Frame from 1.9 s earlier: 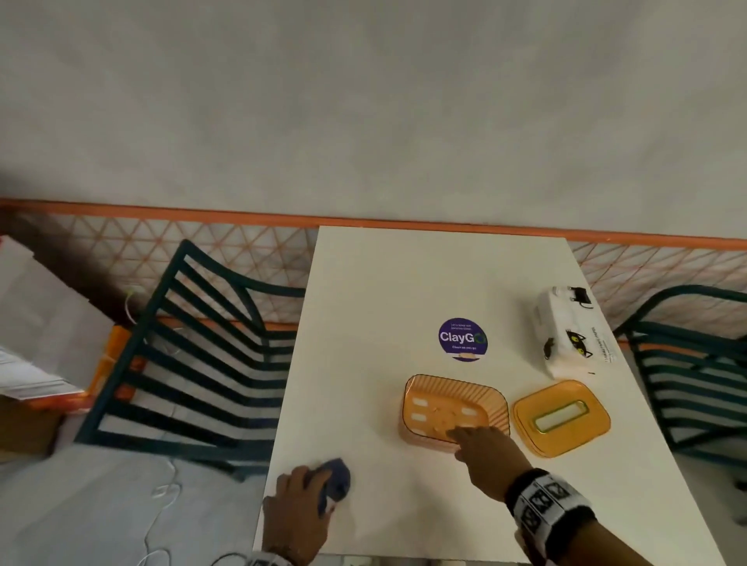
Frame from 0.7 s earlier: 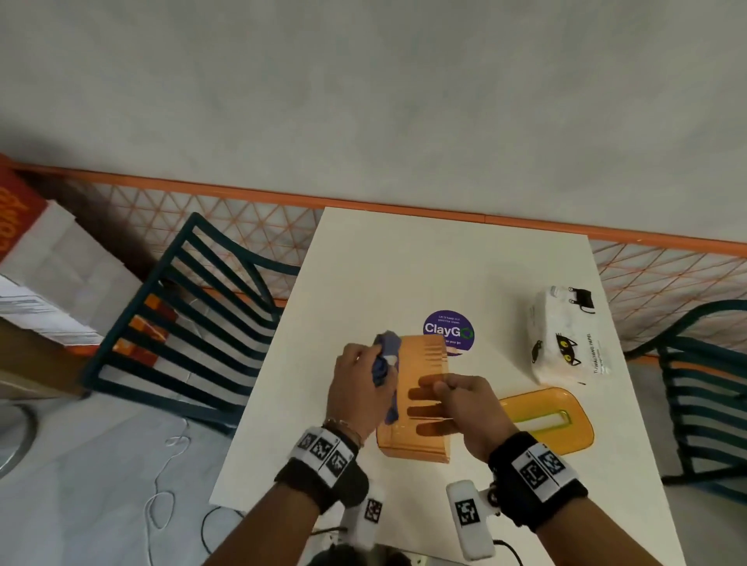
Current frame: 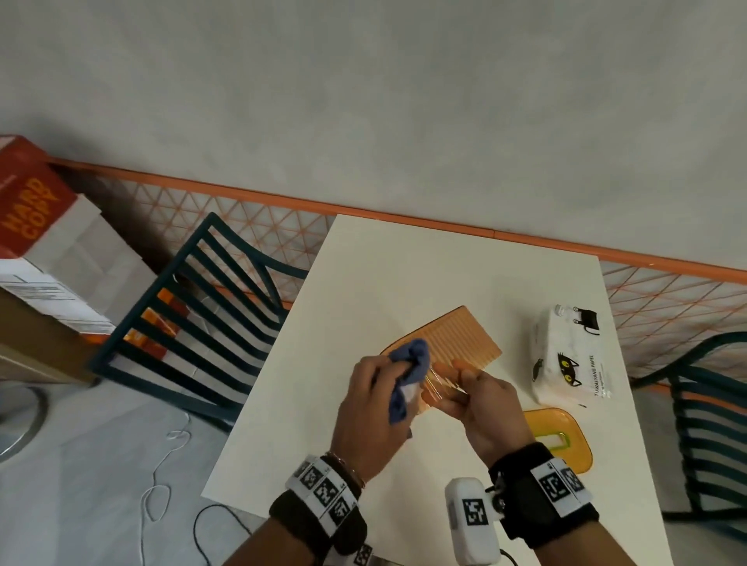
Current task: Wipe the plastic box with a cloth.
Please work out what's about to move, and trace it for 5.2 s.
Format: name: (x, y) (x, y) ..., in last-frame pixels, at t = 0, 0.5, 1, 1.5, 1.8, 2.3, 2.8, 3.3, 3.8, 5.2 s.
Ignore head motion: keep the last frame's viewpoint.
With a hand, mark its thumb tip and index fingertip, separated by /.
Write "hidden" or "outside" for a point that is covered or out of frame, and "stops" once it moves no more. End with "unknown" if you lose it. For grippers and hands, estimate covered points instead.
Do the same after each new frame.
blue cloth: (407, 371) (241, 319) (196, 274) (179, 244) (175, 243) (188, 277) (170, 272) (206, 324) (189, 318) (189, 399)
translucent orange plastic box: (446, 352) (402, 344) (382, 344) (374, 350) (376, 342) (361, 358) (357, 340) (361, 342) (368, 339) (360, 390)
left hand: (419, 398)/(410, 373) (356, 346)/(364, 341) (341, 313)/(348, 326) (348, 326)/(336, 321) (347, 319)/(339, 315) (374, 367)/(348, 320) (366, 301)/(338, 308) (350, 384)/(353, 381) (353, 349)/(354, 350) (351, 369)/(367, 381)
right hand: (463, 377)/(447, 368) (454, 335)/(420, 329) (409, 316)/(386, 318) (400, 332)/(377, 332) (418, 327)/(391, 325) (416, 306)/(375, 308) (372, 376)/(359, 374) (401, 350)/(376, 349) (404, 340)/(379, 339) (383, 368)/(364, 362)

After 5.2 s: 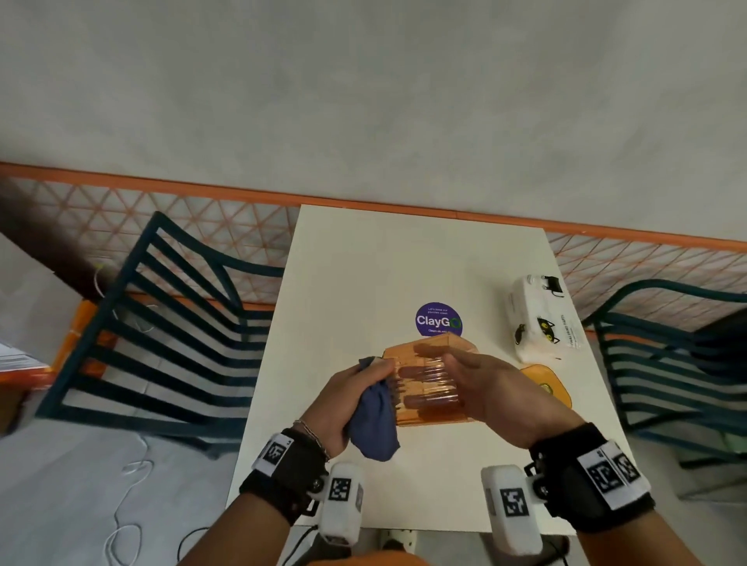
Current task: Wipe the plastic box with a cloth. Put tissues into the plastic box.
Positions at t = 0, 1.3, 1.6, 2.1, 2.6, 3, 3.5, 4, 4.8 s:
blue cloth: (373, 420) (394, 331) (358, 349) (348, 362) (288, 438) (280, 435) stops
translucent orange plastic box: (427, 380) (411, 338) (413, 337) (421, 370) (445, 397) (441, 406) (406, 394) (406, 362) (423, 348)
left hand: (389, 362)/(398, 370) (403, 325)/(389, 310) (362, 336)/(350, 326) (356, 338)/(364, 353) (294, 411)/(288, 413) (341, 375)/(324, 381) (353, 389)/(352, 380) (364, 388)/(356, 369) (499, 298)/(488, 286)
right hand: (445, 355)/(417, 353) (453, 338)/(428, 331) (465, 340)/(441, 331) (479, 360)/(461, 364) (471, 388)/(457, 406) (484, 417)/(454, 429) (458, 421)/(450, 373) (451, 385)/(428, 362) (564, 341)/(577, 360)

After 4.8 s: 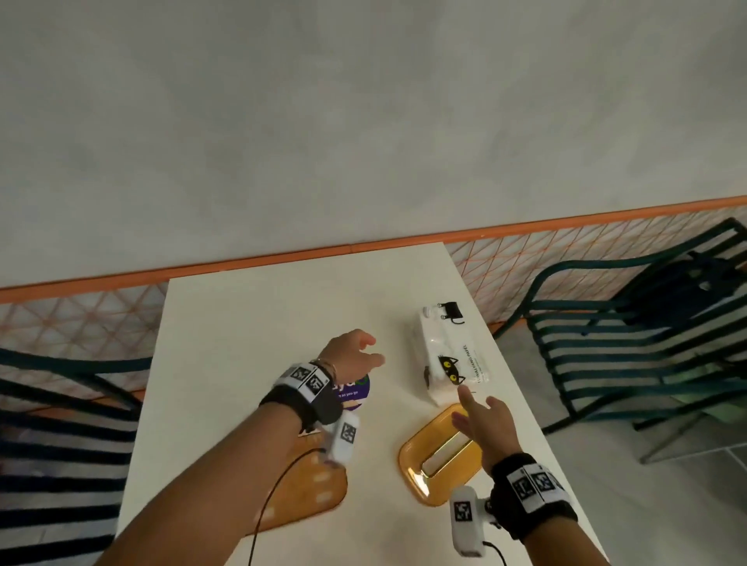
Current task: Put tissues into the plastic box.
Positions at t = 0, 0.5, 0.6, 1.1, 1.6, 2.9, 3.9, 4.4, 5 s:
tissue pack with black cat print: (448, 351) (455, 347) (451, 350) (381, 351) (314, 379) (304, 380) (300, 393) stops
left hand: (383, 356)/(375, 340) (444, 319)/(430, 308) (434, 325)/(420, 315) (348, 348)/(331, 333) (287, 395)/(266, 382) (263, 355)/(251, 348) (272, 399)/(263, 397) (274, 403)/(260, 391) (284, 405)/(262, 364)
right hand: (462, 386)/(487, 396) (464, 374)/(466, 386) (463, 373)/(468, 384) (416, 359)/(421, 348) (360, 373)/(356, 355) (346, 344)/(344, 347) (336, 391)/(356, 376) (337, 393)/(347, 383) (338, 384)/(342, 385)

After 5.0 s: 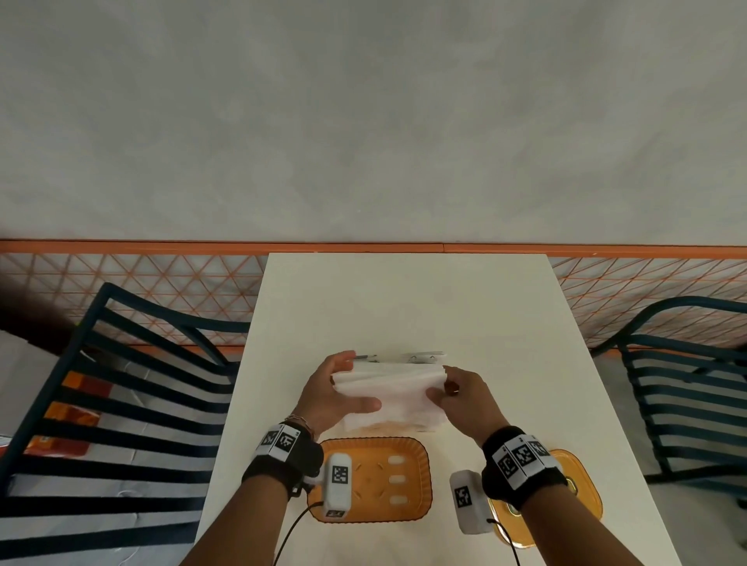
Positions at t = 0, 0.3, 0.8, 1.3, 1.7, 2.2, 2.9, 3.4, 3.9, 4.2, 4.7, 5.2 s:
stack of white tissues: (390, 387) (399, 374) (394, 381) (367, 475) (373, 483) (373, 476) (401, 488) (401, 488) (401, 488) (401, 488) hidden hidden
stack of white tissues: hidden hidden hidden hidden hidden hidden (395, 392) (398, 392) (396, 393) (405, 433) (400, 475) (396, 477)
left hand: (380, 405)/(358, 358) (375, 389)/(381, 372) (366, 383)/(372, 365) (334, 475)/(329, 447) (340, 473)/(343, 440) (393, 482)/(382, 456) (377, 392)/(355, 394) (379, 390)/(368, 377) (387, 406)/(383, 384) (377, 439)/(387, 420) (376, 464)/(364, 442) (369, 477)/(350, 431)
right hand: (432, 395)/(437, 396) (431, 384)/(424, 373) (415, 386)/(421, 378) (403, 473)/(421, 482) (405, 472)/(406, 464) (423, 466)/(433, 462) (459, 472)/(453, 484) (458, 472)/(454, 481) (446, 468)/(461, 456) (422, 470)/(456, 374) (420, 477)/(428, 470) (425, 474)/(429, 461)

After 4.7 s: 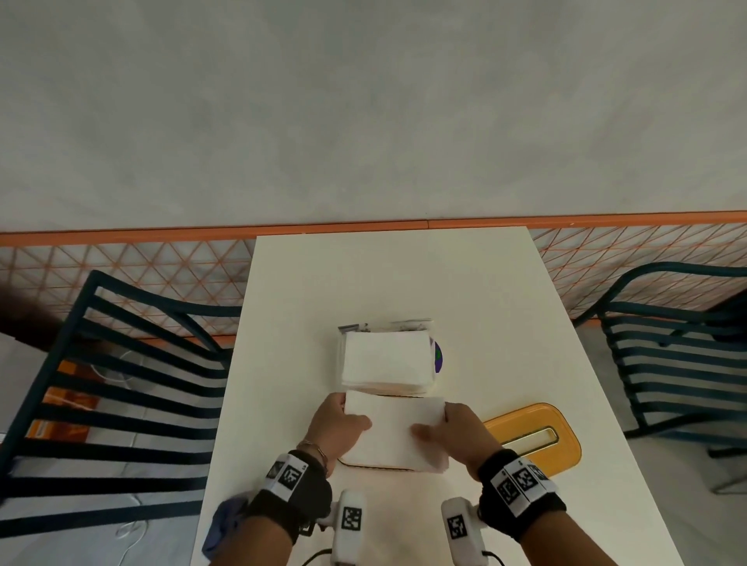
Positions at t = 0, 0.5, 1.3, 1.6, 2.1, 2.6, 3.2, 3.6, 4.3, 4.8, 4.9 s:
stack of white tissues: (394, 431) (391, 434) (377, 419) (396, 436) (396, 436) (396, 436) (396, 436) (396, 436) hidden hidden hidden
stack of white tissues: hidden hidden hidden hidden (389, 356) (388, 357) (392, 356) (396, 351) (390, 425) (383, 436) (383, 435)
left hand: (372, 421)/(359, 404) (365, 433)/(346, 395) (430, 455)/(422, 438) (366, 357)/(361, 348) (362, 360)/(343, 346) (371, 360)/(350, 363) (374, 358)/(361, 359) (389, 355)/(383, 345) (367, 414)/(367, 402) (351, 427)/(351, 393) (351, 426)/(351, 391)
right hand: (413, 429)/(420, 425) (417, 429)/(421, 418) (444, 433)/(441, 428) (449, 438)/(442, 435) (451, 443)/(442, 434) (453, 444)/(443, 434) (451, 438)/(444, 432) (443, 429)/(451, 418) (413, 425)/(416, 427) (406, 427)/(419, 419) (405, 427)/(422, 418)

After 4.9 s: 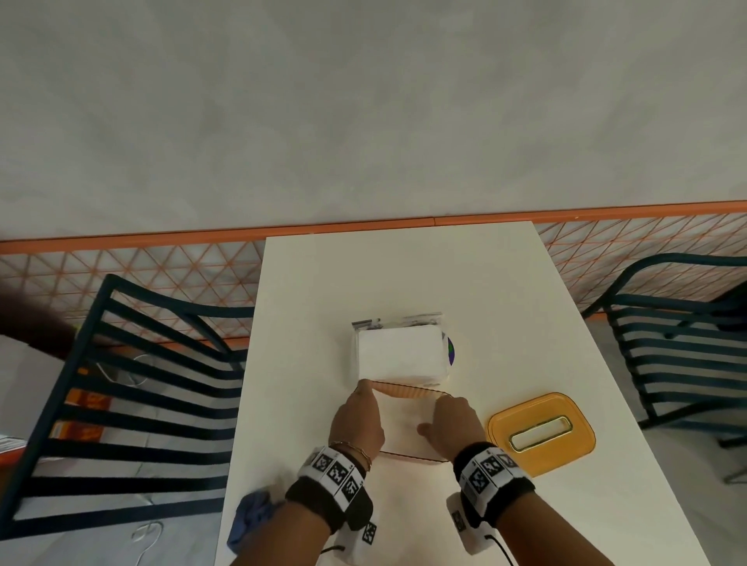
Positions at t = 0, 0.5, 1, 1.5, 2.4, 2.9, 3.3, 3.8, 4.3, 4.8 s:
stack of white tissues: (403, 425) (394, 410) (415, 430) (415, 430) (415, 430) hidden hidden hidden hidden hidden
stack of white tissues: hidden hidden (407, 349) (402, 350) (424, 383) (408, 408) (407, 424) (409, 430) (413, 418) (413, 431)
left hand: (370, 418)/(368, 384) (421, 446)/(435, 434) (383, 349)/(378, 339) (381, 357)/(357, 347) (392, 382)/(397, 372) (390, 407)/(376, 399) (379, 418)/(371, 410) (373, 422)/(368, 401) (438, 445)/(425, 434) (384, 361)/(361, 356)
right hand: (422, 417)/(438, 409) (455, 430)/(459, 422) (455, 429)/(458, 424) (457, 428)/(458, 422) (441, 402)/(429, 368) (433, 415)/(437, 416) (428, 435)/(444, 430) (439, 432)/(443, 416) (458, 420)/(460, 415) (460, 420)/(464, 425)

